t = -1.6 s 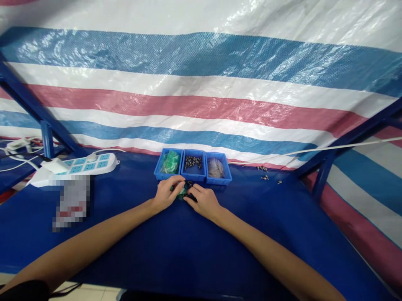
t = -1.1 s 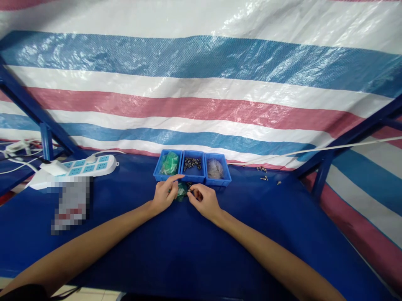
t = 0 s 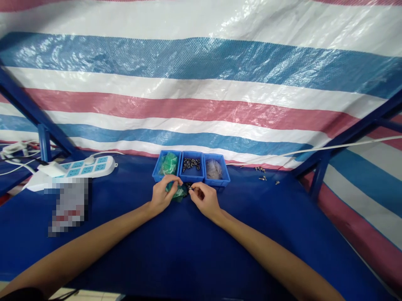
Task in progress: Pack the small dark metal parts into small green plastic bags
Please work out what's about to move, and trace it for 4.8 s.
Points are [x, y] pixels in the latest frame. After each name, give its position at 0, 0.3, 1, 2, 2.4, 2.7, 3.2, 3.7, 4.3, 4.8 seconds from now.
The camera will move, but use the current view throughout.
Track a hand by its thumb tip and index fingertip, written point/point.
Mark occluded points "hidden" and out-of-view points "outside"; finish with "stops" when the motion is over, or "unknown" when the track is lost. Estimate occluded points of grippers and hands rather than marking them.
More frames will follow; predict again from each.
small green plastic bag: [171, 186] [172, 190] [176, 190] [176, 190] [178, 189] [178, 189] [182, 191] stops
left hand: [176, 182]/[180, 180] [173, 185]/[178, 183] [174, 184]/[180, 185] [169, 181]/[178, 182] [175, 182]/[180, 183] [176, 182]/[181, 183] [188, 192]/[191, 184] [187, 191]/[190, 185] [186, 188]/[190, 187] [187, 189]/[188, 190]
right hand: [191, 191]/[191, 191] [191, 191]/[190, 190] [194, 188]/[189, 185] [193, 189]/[189, 186] [193, 189]/[189, 186] [193, 189]/[189, 186] [195, 187]/[193, 195] [195, 187]/[196, 199] [192, 190]/[191, 188] [193, 190]/[191, 188]

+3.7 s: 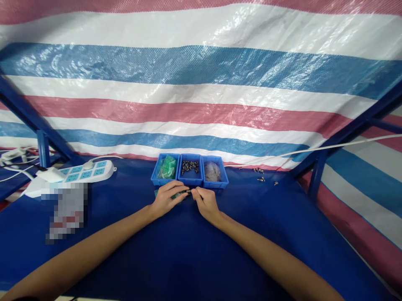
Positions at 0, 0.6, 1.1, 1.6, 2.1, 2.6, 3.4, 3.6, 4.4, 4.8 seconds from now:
left hand: [186, 193]/[189, 188] [184, 191]/[188, 189] [185, 192]/[187, 193] [182, 189]/[182, 192] stops
right hand: [194, 189]/[195, 201] [190, 192]/[189, 191] [191, 192]/[190, 191] [191, 194]/[188, 191] [192, 193]/[187, 190] [193, 191]/[188, 190] [191, 193]/[186, 190] [191, 193]/[187, 190] [192, 193]/[186, 186] [191, 192]/[186, 192]

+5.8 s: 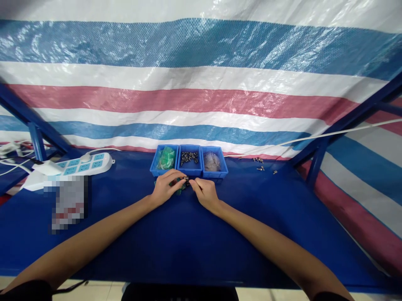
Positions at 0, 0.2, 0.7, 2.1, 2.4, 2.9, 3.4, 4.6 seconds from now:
right hand: [191, 181]/[194, 192] [191, 181]/[188, 177] [190, 182]/[188, 178] [191, 180]/[189, 186] [190, 182]/[188, 182] [185, 187]/[184, 183] [190, 184]/[187, 181] [190, 183]/[187, 179]

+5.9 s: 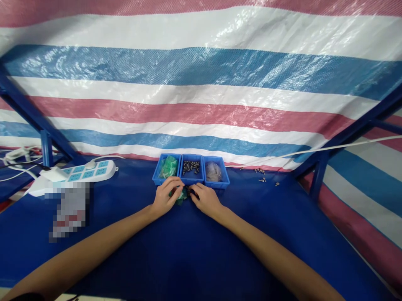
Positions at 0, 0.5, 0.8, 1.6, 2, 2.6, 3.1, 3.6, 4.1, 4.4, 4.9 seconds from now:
left hand: [181, 188]/[183, 187] [182, 188]/[184, 187] [182, 188]/[185, 187] [182, 189]/[185, 187] [185, 190]/[188, 187] [188, 192]/[190, 187] [187, 191]/[189, 186] [186, 189]/[188, 184] [184, 190]/[189, 186] stops

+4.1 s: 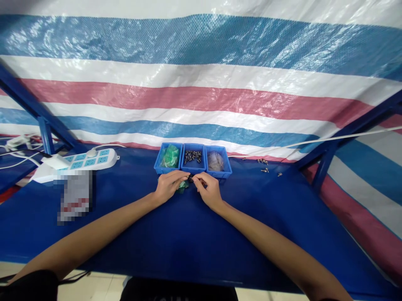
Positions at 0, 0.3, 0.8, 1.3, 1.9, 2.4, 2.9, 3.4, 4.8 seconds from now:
left hand: [186, 178]/[190, 174] [185, 178]/[185, 181] [184, 176]/[188, 175] [186, 179]/[188, 176] [186, 180]/[187, 182] [185, 177]/[187, 178] [187, 179]/[190, 176] stops

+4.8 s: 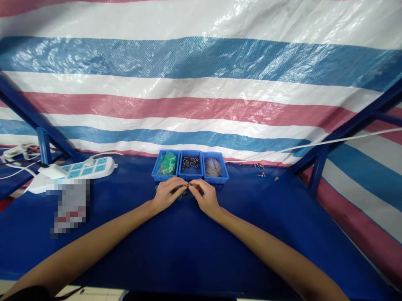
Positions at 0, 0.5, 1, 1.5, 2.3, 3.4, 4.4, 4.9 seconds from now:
small dark metal part: [189, 185] [189, 183] [188, 185] [189, 184] [189, 183] [190, 184] [187, 186] [212, 167]
right hand: [191, 186]/[189, 184] [192, 185]/[190, 189] [189, 189]/[187, 186] [193, 184]/[191, 186] [192, 185]/[189, 186] [190, 187]/[189, 185] [189, 190]/[187, 187] [213, 169]/[209, 166]

